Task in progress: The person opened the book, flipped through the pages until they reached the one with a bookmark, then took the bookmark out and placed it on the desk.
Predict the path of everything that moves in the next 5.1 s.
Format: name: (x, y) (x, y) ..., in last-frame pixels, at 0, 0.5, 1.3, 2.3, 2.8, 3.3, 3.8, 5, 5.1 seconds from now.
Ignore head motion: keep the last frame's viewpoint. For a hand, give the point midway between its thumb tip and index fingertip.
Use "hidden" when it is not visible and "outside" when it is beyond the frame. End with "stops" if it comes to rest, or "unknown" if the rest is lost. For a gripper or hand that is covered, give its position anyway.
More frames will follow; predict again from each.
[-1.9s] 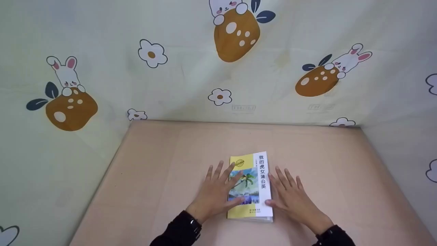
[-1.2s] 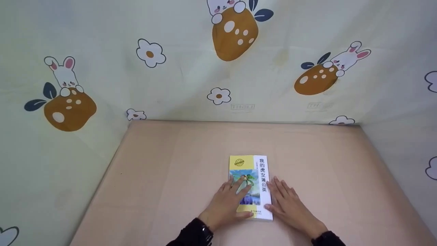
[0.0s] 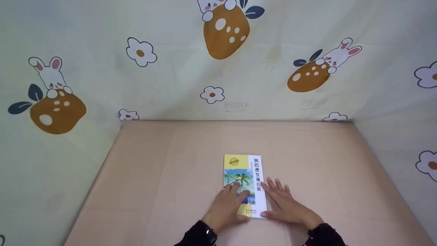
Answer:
paperback book with yellow and white cover: (244, 187) (245, 187) (244, 186) (245, 185) (244, 185) (245, 185) (243, 185) (230, 184) (230, 184)
left hand: (247, 208) (246, 208) (244, 205) (244, 204) (242, 203) (232, 194) (225, 201) (225, 191) (225, 190)

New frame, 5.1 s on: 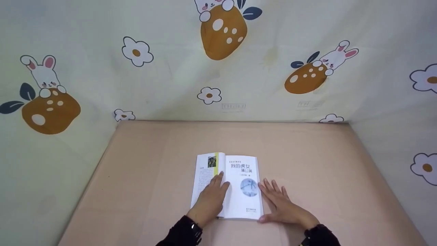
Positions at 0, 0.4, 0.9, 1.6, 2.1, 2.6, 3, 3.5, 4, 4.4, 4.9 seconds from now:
left hand: (222, 191) (235, 200) (238, 203) (239, 204) (239, 206) (239, 206) (237, 205) (235, 198) (231, 196) stops

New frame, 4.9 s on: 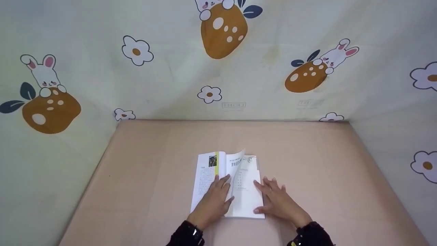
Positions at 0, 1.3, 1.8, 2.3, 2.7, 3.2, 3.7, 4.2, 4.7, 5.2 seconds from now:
left hand: (229, 193) (207, 192) (201, 202) (197, 211) (194, 201) (216, 197) (216, 196) (226, 197) (230, 200) (237, 206)

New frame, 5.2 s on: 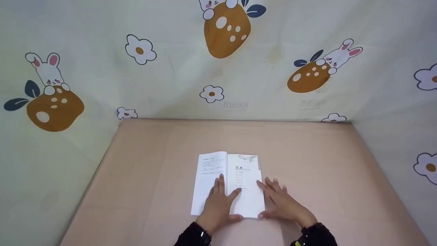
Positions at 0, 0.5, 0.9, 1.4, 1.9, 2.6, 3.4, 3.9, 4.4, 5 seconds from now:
left hand: (239, 206) (240, 207) (241, 207) (241, 207) (240, 204) (232, 198) (225, 201) (222, 200) (212, 195) (206, 196)

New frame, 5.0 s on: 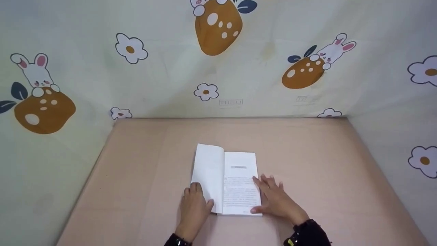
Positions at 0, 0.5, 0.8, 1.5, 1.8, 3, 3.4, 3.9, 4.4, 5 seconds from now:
left hand: (202, 195) (205, 192) (202, 196) (196, 200) (193, 200) (193, 187) (213, 188) (214, 189) (228, 198) (233, 203)

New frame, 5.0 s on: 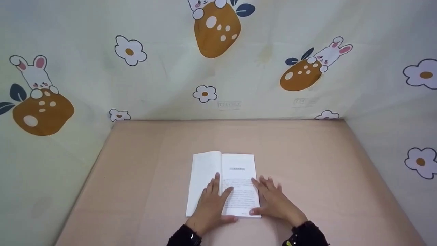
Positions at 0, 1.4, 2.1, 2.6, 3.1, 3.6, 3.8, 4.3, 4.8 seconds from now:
left hand: (232, 205) (232, 205) (230, 206) (224, 200) (222, 195) (217, 195) (215, 195) (212, 199) (209, 198)

